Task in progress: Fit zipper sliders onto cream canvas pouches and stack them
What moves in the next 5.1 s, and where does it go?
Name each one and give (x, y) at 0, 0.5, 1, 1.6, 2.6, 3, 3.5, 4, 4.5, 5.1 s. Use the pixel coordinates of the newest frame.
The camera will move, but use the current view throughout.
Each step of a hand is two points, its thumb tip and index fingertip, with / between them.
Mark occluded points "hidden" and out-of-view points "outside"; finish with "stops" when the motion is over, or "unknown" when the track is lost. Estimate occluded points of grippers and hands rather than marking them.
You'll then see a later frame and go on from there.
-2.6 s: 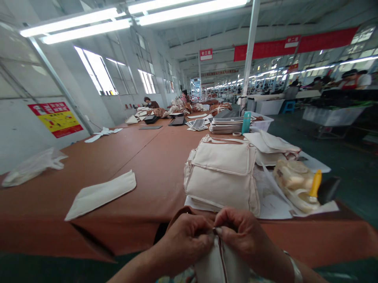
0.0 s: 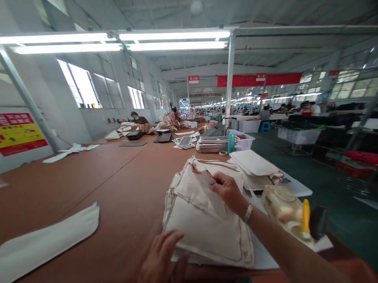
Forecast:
cream canvas zipper pouch: (200, 191) outside outside outside outside outside outside outside outside outside
right hand: (210, 185)/(213, 187) outside outside outside outside outside outside outside outside outside

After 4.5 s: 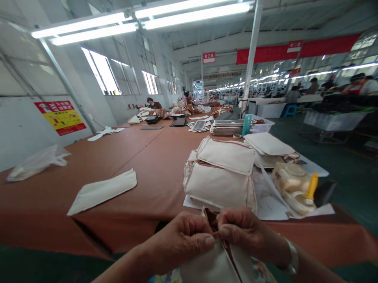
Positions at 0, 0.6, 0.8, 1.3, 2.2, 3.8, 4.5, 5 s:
cream canvas zipper pouch: (216, 263) (201, 262) (194, 254) (188, 261) (202, 245) (209, 256) (210, 221) (269, 136)
left hand: (218, 241)/(203, 251) (211, 244)/(198, 251) (182, 258)/(190, 248) (201, 253)/(203, 246) (198, 217)/(195, 223) (211, 226)/(199, 237) (197, 203)/(195, 199) unknown
right hand: (224, 230)/(229, 242) (211, 226)/(217, 232) (212, 222)/(228, 224) (188, 253)/(203, 237) (197, 216)/(202, 218) (213, 225)/(227, 239) (214, 194)/(210, 198) (263, 144)/(265, 143)

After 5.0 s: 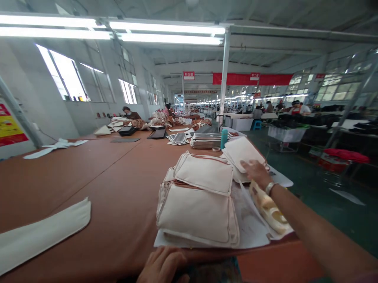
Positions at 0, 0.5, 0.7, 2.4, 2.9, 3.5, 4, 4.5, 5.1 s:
cream canvas zipper pouch: (204, 173) (193, 177) (180, 192) (164, 272) outside outside outside outside outside
right hand: (241, 163)/(243, 161) (200, 192)/(199, 191) (189, 228)/(185, 231) (165, 271)/(170, 275) unknown

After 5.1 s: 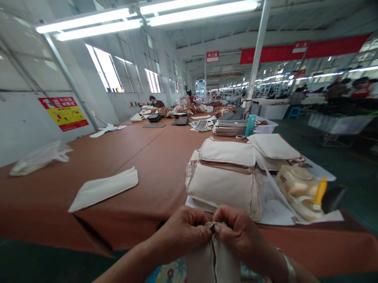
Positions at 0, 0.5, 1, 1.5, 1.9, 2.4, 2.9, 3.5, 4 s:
cream canvas zipper pouch: (213, 259) (212, 266) (218, 270) (221, 271) (222, 270) (224, 272) (224, 275) (227, 275) (224, 275)
left hand: (213, 233)/(206, 239) (208, 237)/(210, 242) (220, 245)/(211, 252) (219, 242)/(209, 250) (221, 237)/(210, 247) (222, 241)/(213, 248) (223, 239)/(214, 248) (228, 245)/(218, 254) (227, 247)/(215, 256)
right hand: (216, 227)/(218, 232) (224, 240)/(216, 245) (233, 221)/(225, 232) (231, 231)/(240, 253) (233, 248)/(230, 249) (229, 248)/(229, 255) (233, 253)/(231, 255) (229, 232)/(244, 257) (229, 240)/(245, 259)

